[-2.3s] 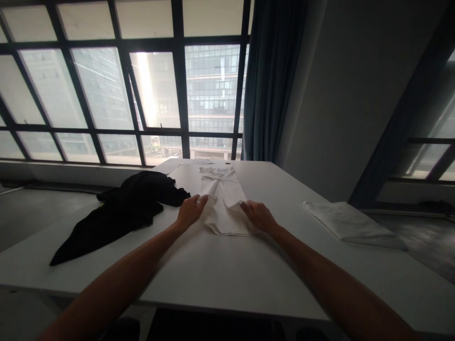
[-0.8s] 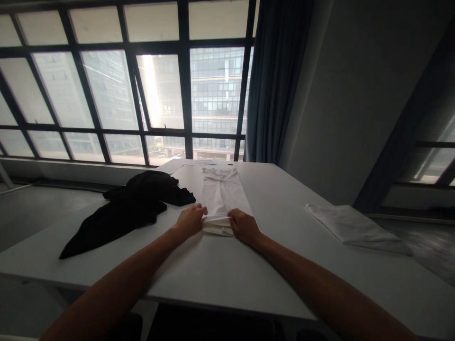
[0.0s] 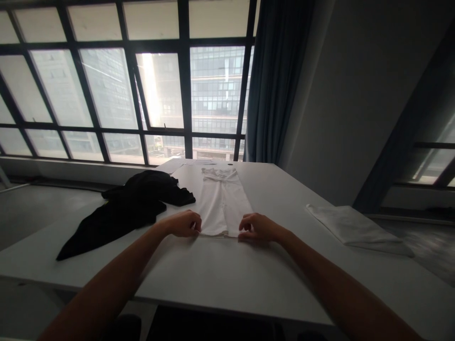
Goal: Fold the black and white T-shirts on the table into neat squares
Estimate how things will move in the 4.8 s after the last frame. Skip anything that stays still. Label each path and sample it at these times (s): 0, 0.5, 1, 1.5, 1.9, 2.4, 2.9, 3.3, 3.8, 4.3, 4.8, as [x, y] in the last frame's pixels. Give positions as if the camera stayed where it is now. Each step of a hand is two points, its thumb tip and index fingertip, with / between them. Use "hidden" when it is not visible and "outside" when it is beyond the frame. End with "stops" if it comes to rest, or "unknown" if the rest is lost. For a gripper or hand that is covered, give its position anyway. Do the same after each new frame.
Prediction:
white T-shirt: [223, 201] [223, 203] [225, 203] [225, 203] [225, 212] [224, 203] [223, 203] [224, 202] [225, 204] [226, 213] [226, 211]
left hand: [198, 233]/[199, 233] [204, 242]/[215, 234] [202, 238]/[204, 237] [199, 219]/[203, 222] [196, 226]/[201, 228] [202, 209]/[199, 202] [197, 217]/[203, 201] [212, 220]/[213, 209] [204, 227]/[210, 215] [216, 219]/[218, 220] [206, 215]/[207, 208]
right hand: [239, 235]/[240, 230] [258, 231]/[249, 220] [258, 230]/[256, 231] [255, 222]/[251, 223] [259, 229]/[258, 231] [249, 208]/[250, 203] [251, 216]/[246, 205] [241, 218]/[240, 207] [251, 236]/[244, 217] [241, 215]/[240, 213] [246, 215]/[244, 208]

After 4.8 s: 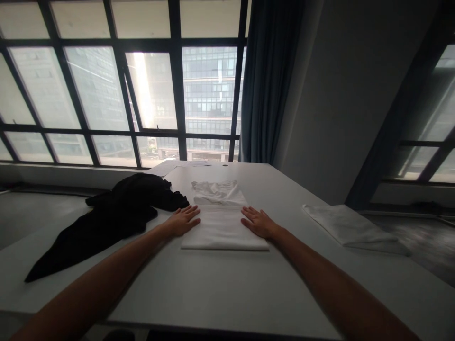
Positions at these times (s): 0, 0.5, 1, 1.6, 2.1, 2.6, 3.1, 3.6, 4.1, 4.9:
white T-shirt: [220, 216] [221, 217] [225, 221] [221, 215] [221, 217] [224, 211] [243, 197] [280, 190] [294, 193] [294, 193]
left hand: [200, 221]/[201, 212] [189, 226]/[201, 226] [193, 233]/[195, 233] [196, 218]/[197, 212] [222, 215]/[219, 206] [212, 216]/[208, 206] [206, 210]/[205, 201] [206, 212]/[206, 207] [205, 212]/[205, 208] [138, 195]/[131, 190]
right hand: [242, 219]/[239, 212] [252, 230]/[246, 225] [259, 223]/[255, 226] [247, 218]/[247, 209] [222, 214]/[224, 206] [237, 205]/[237, 199] [232, 208]/[233, 201] [268, 195]/[270, 193] [258, 203]/[257, 202] [254, 211]/[252, 210]

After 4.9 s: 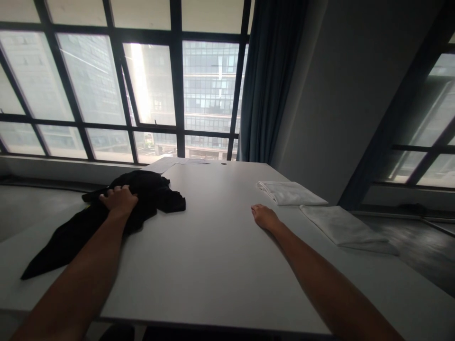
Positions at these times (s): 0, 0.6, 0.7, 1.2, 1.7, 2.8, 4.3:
black T-shirt with pink lettering: [138, 188] [174, 182] [226, 205] [239, 207] [233, 213] [222, 217] [229, 246]
left hand: [137, 192]/[130, 187] [190, 197]/[198, 194] [215, 229]/[227, 225] [188, 215]/[183, 204] [206, 217]/[208, 205] [193, 213]/[198, 211] [186, 218]/[188, 214]
right hand: [252, 210]/[251, 209] [250, 210]/[248, 198] [243, 209]/[242, 192] [273, 202]/[272, 198] [254, 213]/[248, 204] [259, 198]/[259, 200] [281, 207]/[275, 200]

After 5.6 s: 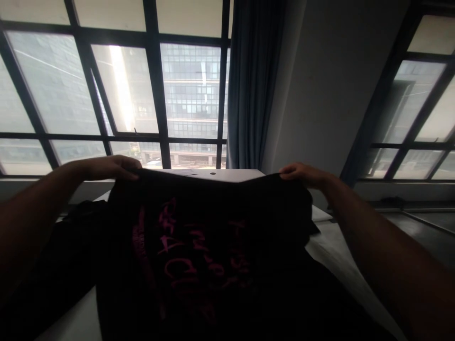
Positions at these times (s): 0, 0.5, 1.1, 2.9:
black T-shirt with pink lettering: [210, 260] [218, 253] [217, 245] [219, 264]
right hand: [278, 177]/[277, 180] [242, 228]/[244, 221] [254, 243]/[251, 226] [333, 277]/[309, 258]

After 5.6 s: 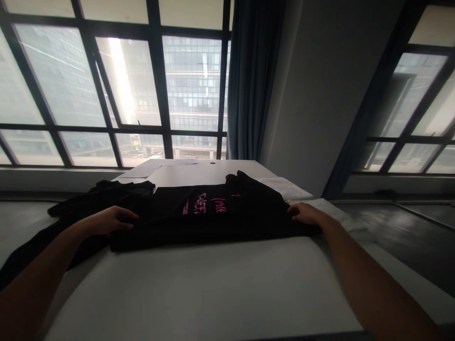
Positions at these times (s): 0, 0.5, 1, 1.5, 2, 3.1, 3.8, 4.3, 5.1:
black T-shirt with pink lettering: [217, 216] [213, 217] [210, 221] [210, 228] [205, 231] [211, 223] [212, 220] [209, 222] [215, 221]
left hand: [136, 226]/[139, 219] [158, 222]/[159, 219] [155, 220]/[151, 223] [168, 189]/[168, 191] [164, 189]/[167, 187] [147, 206]/[154, 206] [152, 213]/[156, 212] [152, 211]/[156, 211] [163, 221]/[164, 214]
right hand: [292, 218]/[287, 214] [273, 194]/[278, 192] [274, 193]/[274, 185] [240, 181]/[242, 179] [239, 182]/[237, 178] [270, 199]/[269, 199] [266, 216]/[255, 214] [267, 202]/[261, 201] unknown

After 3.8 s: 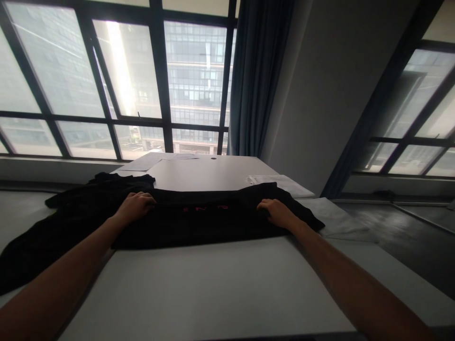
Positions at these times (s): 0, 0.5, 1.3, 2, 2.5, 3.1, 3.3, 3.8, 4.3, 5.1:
black T-shirt with pink lettering: [213, 216] [210, 218] [215, 217] [197, 207] [190, 219] [195, 218] [197, 217] [203, 216] [226, 224] [226, 215]
left hand: [152, 207]/[156, 206] [152, 205]/[156, 205] [163, 216]/[165, 208] [161, 223]/[161, 214] [167, 214]/[164, 215] [163, 216]/[168, 214] [163, 221]/[173, 214] [176, 226]/[183, 219] [181, 241]/[195, 237] [200, 218]/[200, 214]
right hand: [268, 214]/[257, 211] [270, 200]/[264, 198] unknown

